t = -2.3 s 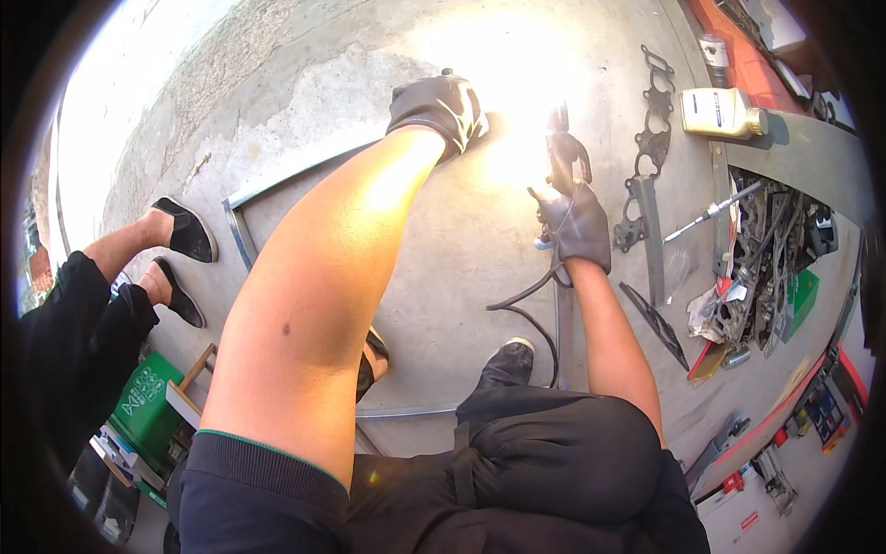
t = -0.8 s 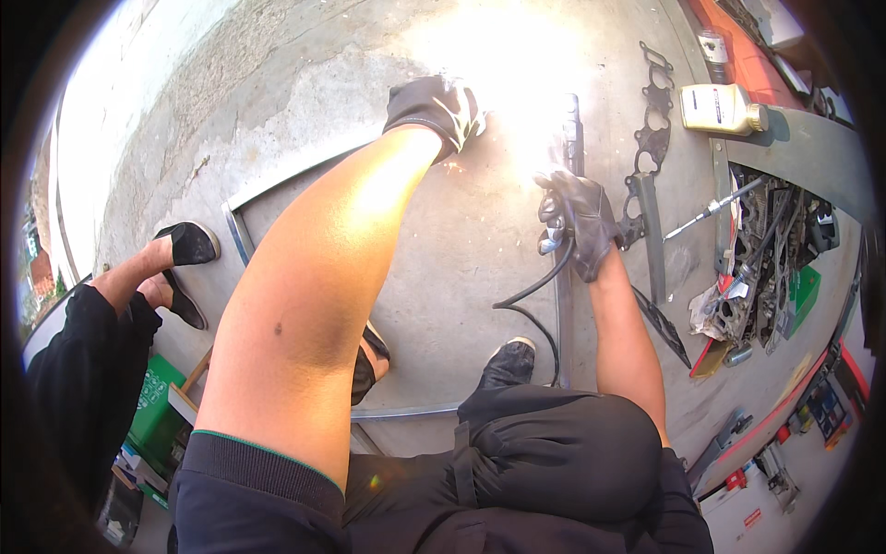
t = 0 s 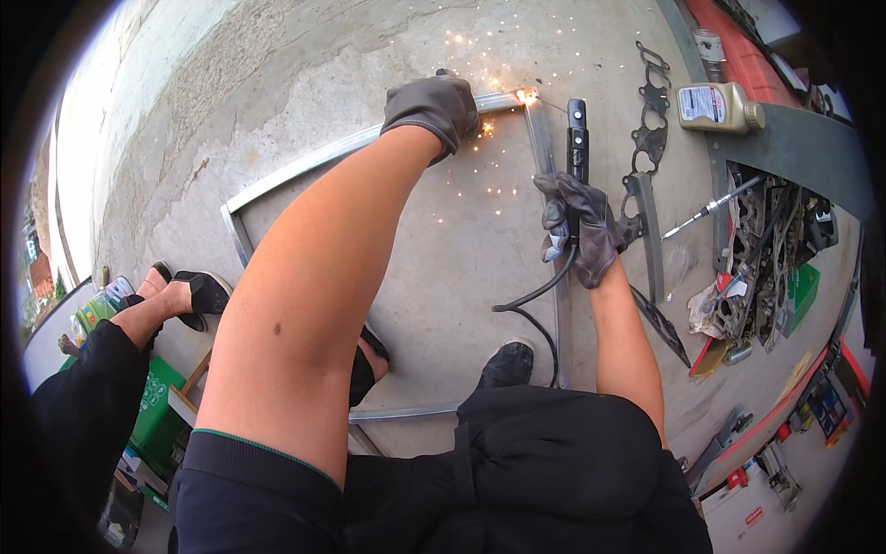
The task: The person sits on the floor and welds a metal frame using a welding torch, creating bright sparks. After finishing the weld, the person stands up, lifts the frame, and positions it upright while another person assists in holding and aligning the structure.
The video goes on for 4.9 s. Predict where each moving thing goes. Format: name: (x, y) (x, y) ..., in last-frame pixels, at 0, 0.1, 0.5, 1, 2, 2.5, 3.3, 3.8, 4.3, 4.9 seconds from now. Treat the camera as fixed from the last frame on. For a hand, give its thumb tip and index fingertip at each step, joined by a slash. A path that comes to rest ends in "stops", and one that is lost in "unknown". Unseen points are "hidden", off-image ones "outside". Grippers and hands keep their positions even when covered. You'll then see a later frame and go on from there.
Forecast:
black welding electrode holder: (577, 159) (578, 160) (570, 160) (572, 162) (570, 162) (574, 155) (573, 157) (564, 146) (568, 154) (567, 146)
left hand: (451, 106)/(444, 102) (457, 100)/(443, 98) (467, 106)/(448, 100) (474, 111)/(446, 100) (461, 107)/(448, 103) (462, 100)/(445, 100) (471, 119)/(446, 99) (468, 107)/(448, 103) (473, 113)/(448, 99) (473, 117)/(446, 102)
right hand: (560, 179)/(538, 185) (560, 178)/(538, 185) (548, 176)/(533, 185) (552, 179)/(534, 188) (551, 179)/(532, 188) (554, 172)/(535, 180) (554, 174)/(532, 184) (544, 160)/(526, 172) (546, 167)/(530, 180) (546, 160)/(528, 172)

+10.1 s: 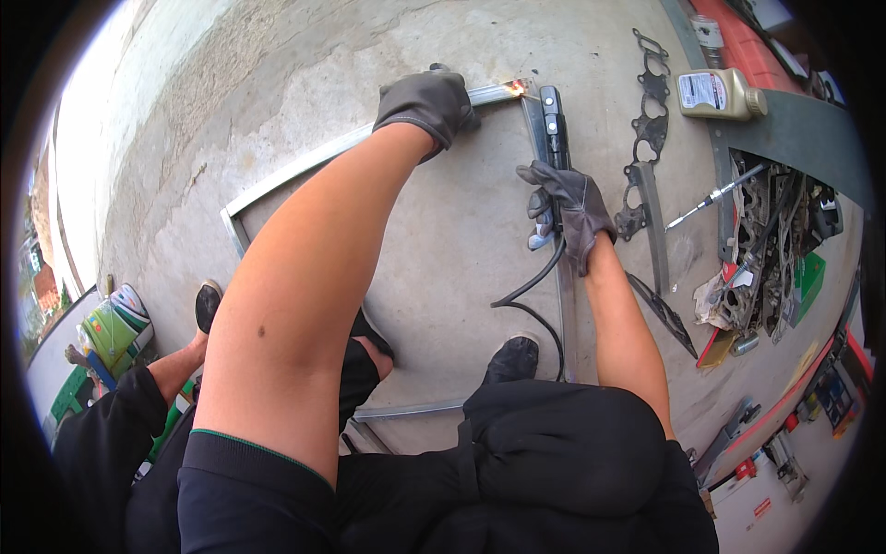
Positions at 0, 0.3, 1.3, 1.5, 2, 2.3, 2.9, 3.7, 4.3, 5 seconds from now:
black welding electrode holder: (558, 147) (571, 149) (579, 156) (578, 166) (570, 168) (574, 166) (353, 169) (278, 224) (278, 219) (278, 214)
left hand: (465, 108)/(438, 93) (466, 110)/(444, 98) (466, 111)/(436, 98) (473, 108)/(442, 100) (476, 119)/(448, 114) (403, 211)/(396, 159) (280, 257)/(264, 259) (277, 216)/(254, 227) (279, 211)/(268, 228) (276, 213)/(260, 224)
right hand: (533, 164)/(522, 175) (548, 164)/(529, 173) (555, 174)/(534, 178) (553, 184)/(534, 188) (538, 181)/(532, 191) (550, 177)/(532, 182) (333, 206)/(360, 221) (267, 253)/(284, 253) (272, 246)/(284, 250) (270, 246)/(284, 248)

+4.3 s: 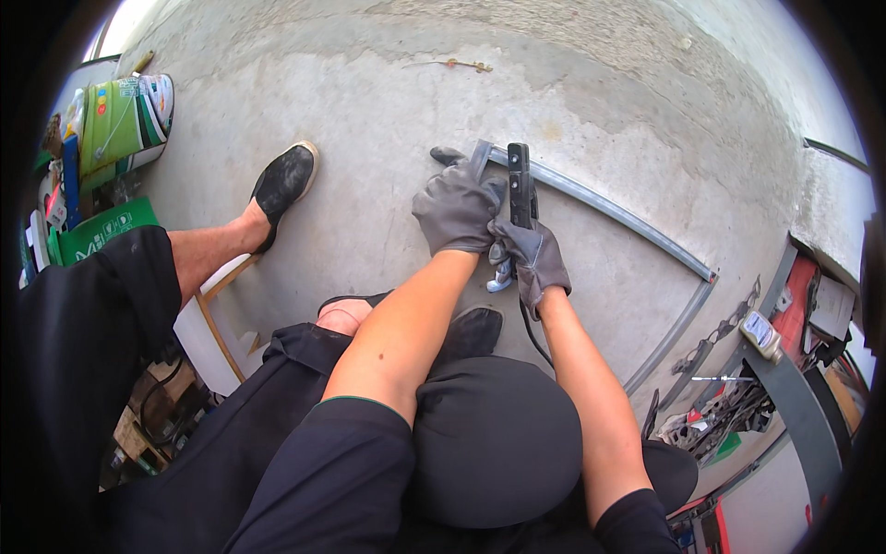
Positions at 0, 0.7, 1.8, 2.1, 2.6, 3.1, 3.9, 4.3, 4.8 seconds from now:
left hand: (497, 180)/(459, 177) (495, 180)/(457, 167) (472, 211)/(447, 208) (474, 209)/(446, 205) (473, 210)/(450, 210) (469, 214)/(449, 208) (478, 209)/(447, 205) (467, 215)/(450, 209) (472, 209)/(448, 210)
right hand: (495, 220)/(496, 231) (501, 222)/(501, 230) (487, 213)/(484, 229) (498, 222)/(510, 221) (495, 223)/(514, 202) stops

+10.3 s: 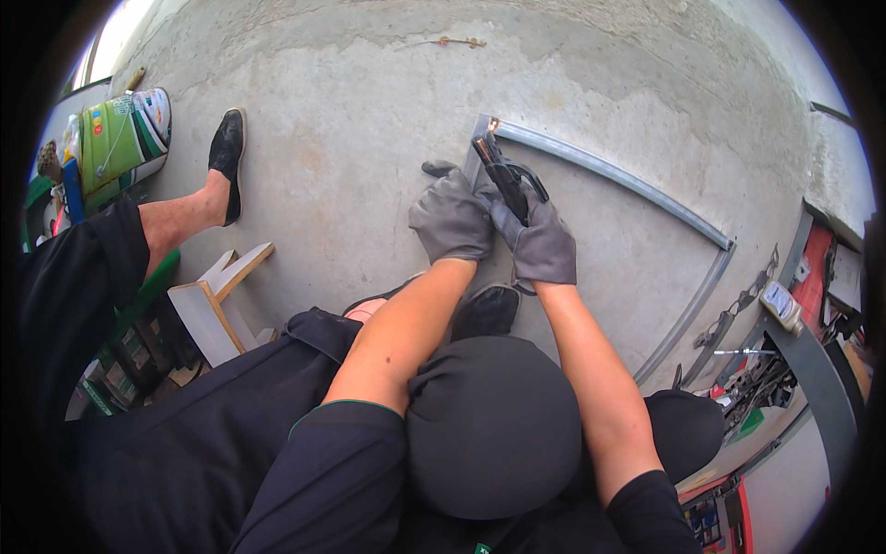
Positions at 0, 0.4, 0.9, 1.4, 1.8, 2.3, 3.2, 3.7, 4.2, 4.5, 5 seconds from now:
black welding electrode holder: (508, 187) (504, 194) (506, 190) (519, 182) (534, 173) (527, 170) (522, 173) (534, 164) (529, 166) (522, 173) (520, 177)
left hand: (474, 190)/(457, 189) (471, 188)/(457, 189) (469, 195)/(455, 186) (487, 186)/(458, 188) (483, 187)/(456, 189) (470, 195)/(457, 189) (467, 190)/(452, 186) (483, 189)/(457, 189) (468, 191)/(439, 171) (474, 190)/(456, 186) (478, 187)/(456, 185)
right hand: (496, 208)/(519, 191) (494, 215)/(516, 193) (495, 214)/(518, 189) (508, 200)/(506, 208) (517, 188)/(520, 205) (513, 186)/(508, 198) (509, 187)/(507, 207) (518, 181)/(516, 193) (514, 181)/(510, 193) (511, 188)/(508, 206) (509, 193)/(507, 210)

